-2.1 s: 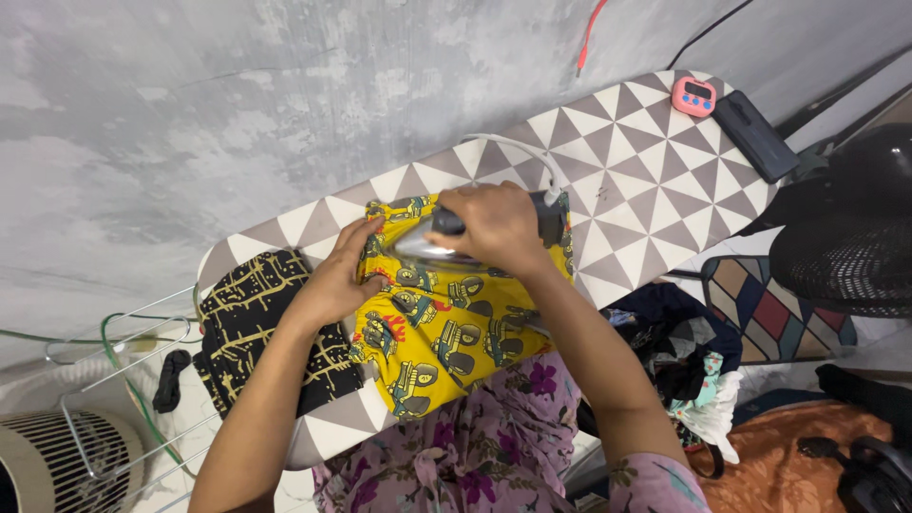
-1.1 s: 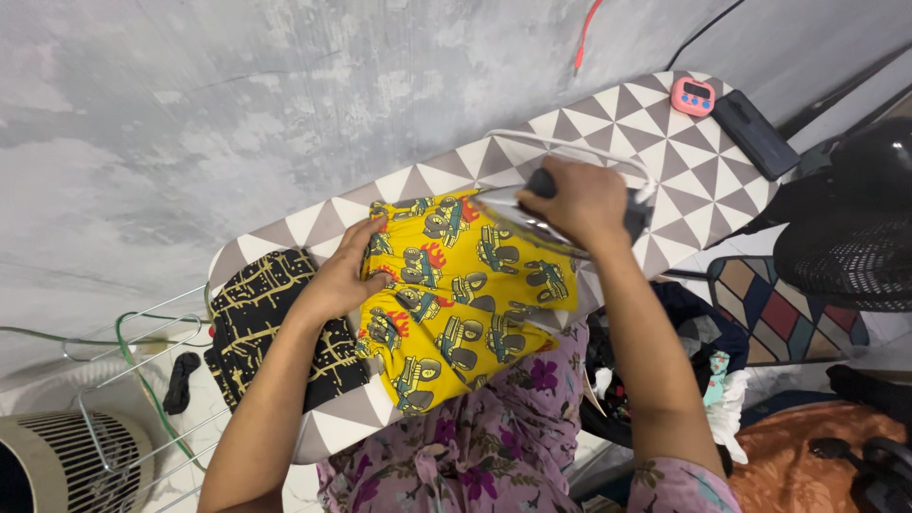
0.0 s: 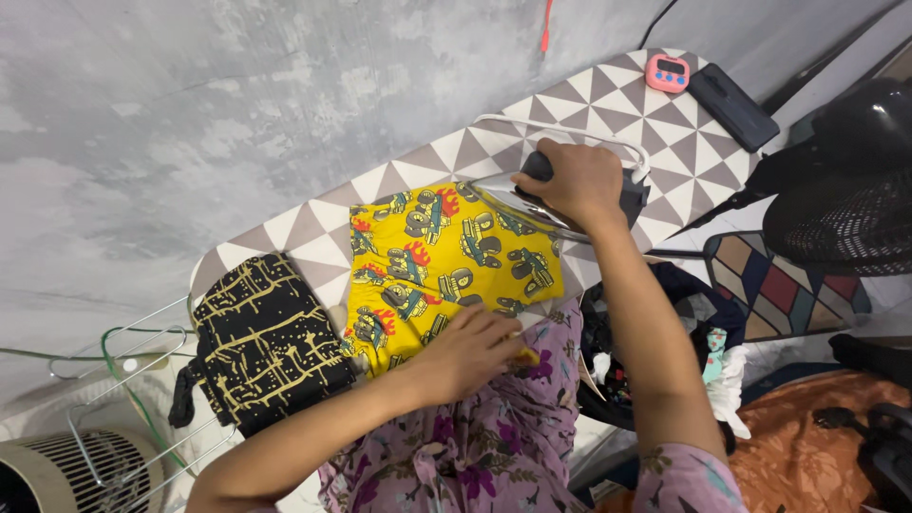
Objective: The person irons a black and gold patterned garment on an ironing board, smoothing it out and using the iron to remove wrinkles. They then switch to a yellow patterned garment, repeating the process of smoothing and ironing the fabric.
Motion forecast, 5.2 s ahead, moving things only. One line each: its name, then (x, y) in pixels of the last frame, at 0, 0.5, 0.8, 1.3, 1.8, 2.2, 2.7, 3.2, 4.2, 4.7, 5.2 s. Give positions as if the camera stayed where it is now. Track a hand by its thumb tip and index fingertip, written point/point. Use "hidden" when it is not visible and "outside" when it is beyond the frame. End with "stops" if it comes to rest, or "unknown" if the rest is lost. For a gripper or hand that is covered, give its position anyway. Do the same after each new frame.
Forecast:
grey clothes iron: (559, 200) (537, 255) (564, 251) (570, 250) (583, 248) (555, 260) (575, 226) (578, 216) (565, 250) (564, 268) (607, 246)
yellow truck-print shorts: (446, 279) (440, 287) (440, 289) (437, 280) (442, 281) (439, 279) (443, 267) (443, 274) (427, 268) stops
left hand: (494, 366)/(512, 343) (373, 291)/(340, 240) (362, 286)/(337, 236) (498, 358)/(521, 340) (477, 379)/(496, 368) (477, 376)/(493, 364) (460, 349)/(476, 321) (381, 261)/(363, 213) (438, 345)/(467, 310) (428, 355)/(452, 329) (447, 358)/(465, 328)
right hand: (515, 181)/(543, 160) (502, 269)/(527, 240) (538, 263)/(554, 234) (547, 272)/(559, 241) (573, 284)/(576, 254) (526, 288)/(540, 259) (538, 234)/(553, 200) (549, 222)/(564, 191) (532, 255)/(554, 223) (530, 285)/(548, 257) (574, 252)/(595, 228)

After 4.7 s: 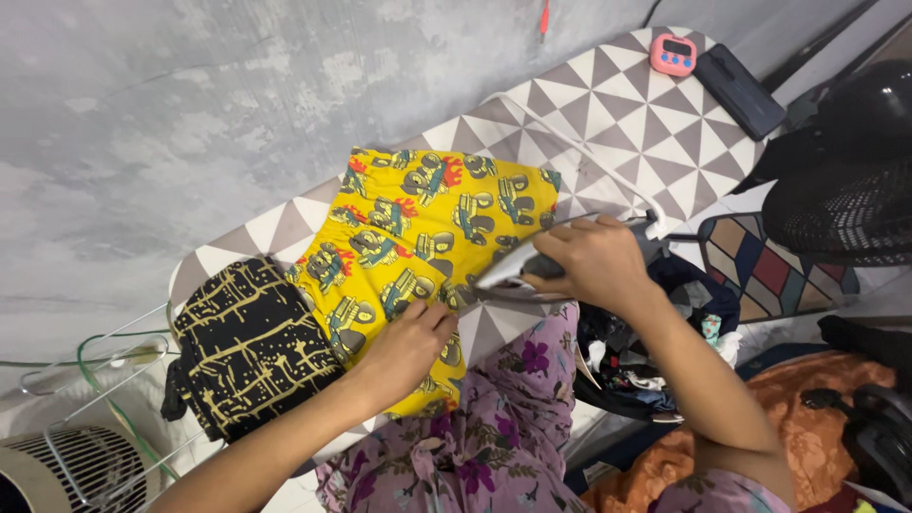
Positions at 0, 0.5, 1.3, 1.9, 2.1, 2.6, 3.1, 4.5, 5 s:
grey clothes iron: (563, 261) (608, 237) (576, 236) (568, 244) (582, 224) (557, 247) (574, 214) (538, 238) (516, 230)
left hand: (422, 349)/(446, 323) (441, 353)/(460, 322) (444, 338)/(463, 305) (443, 341)/(461, 308) (443, 339)/(461, 308) (444, 340)/(460, 309) outside/(587, 503) (356, 224)/(374, 196) (352, 225)/(371, 185)
right hand: (528, 278)/(547, 250) (573, 244)/(595, 219) (534, 236)/(558, 206) (524, 243)/(554, 215) (538, 217)/(568, 194) (518, 245)/(546, 216) (526, 198)/(554, 164) (507, 243)/(526, 203) (481, 241)/(494, 198)

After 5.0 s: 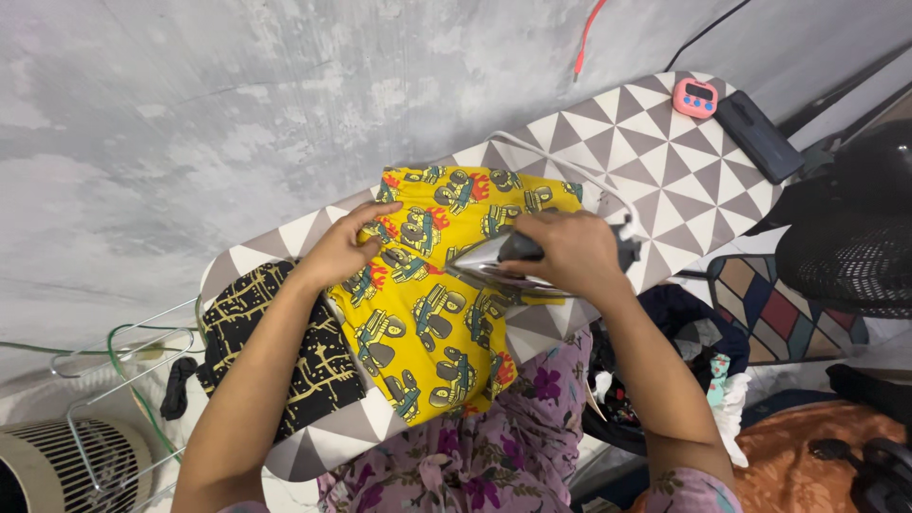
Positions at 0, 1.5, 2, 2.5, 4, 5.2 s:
grey clothes iron: (539, 259) (463, 231) (490, 231) (511, 242) (702, 166) (709, 161)
yellow truck-print shorts: (446, 278) (438, 280) (439, 281) (439, 279) (446, 276) (474, 233)
left hand: (379, 243)/(400, 206) (368, 245)/(384, 197) (365, 245)/(382, 195) (367, 244)/(383, 197) (384, 206)/(393, 184) (377, 203)/(368, 204)
right hand: (505, 267)/(520, 227) (418, 228)/(441, 192) (448, 227)/(476, 194) (478, 248)/(492, 208) (773, 164)/(744, 160) (568, 287)/(575, 281)

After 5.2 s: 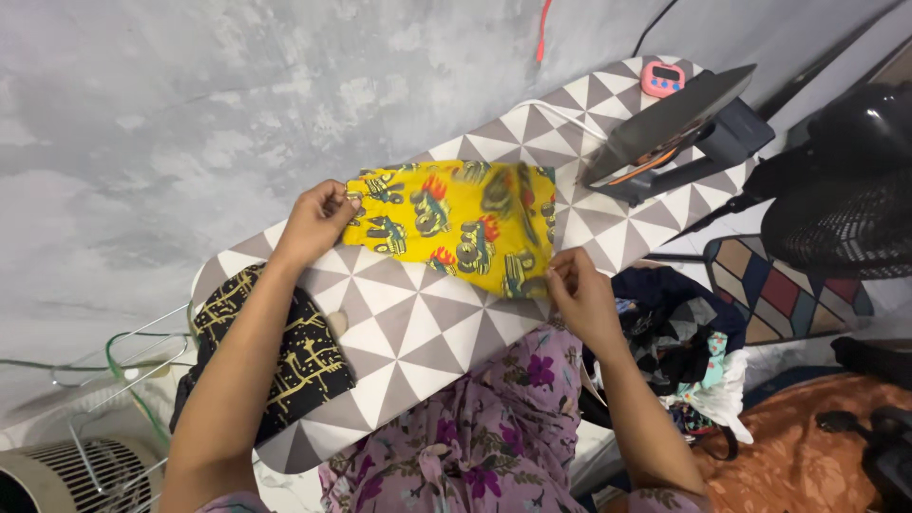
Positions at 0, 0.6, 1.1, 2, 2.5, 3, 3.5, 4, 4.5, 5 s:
grey clothes iron: (677, 138) (677, 138) (677, 138) (677, 138) (677, 138) (677, 138) (677, 138) (677, 138) (677, 135) (573, 179)
yellow truck-print shorts: (453, 225) (443, 230) (428, 237) (432, 237) (411, 233) (392, 229) (433, 222) (471, 261) (474, 264) (477, 266)
left hand: (357, 203)/(348, 206) (347, 222)/(335, 212) (334, 228)/(319, 227) (350, 224)/(337, 225) (324, 205)/(315, 207) (306, 185)/(291, 183) (316, 211)/(290, 194) (380, 215)/(351, 179) (385, 237)/(361, 194) (388, 261)/(396, 223)
right hand: (549, 271)/(556, 265) (514, 218)/(519, 205) (496, 185)/(500, 174) (491, 188)/(499, 175) (500, 197)/(507, 186) (495, 221)/(498, 207) (584, 213)/(596, 188) (610, 212)/(636, 182) (709, 161)/(710, 153) (581, 181)/(608, 166)

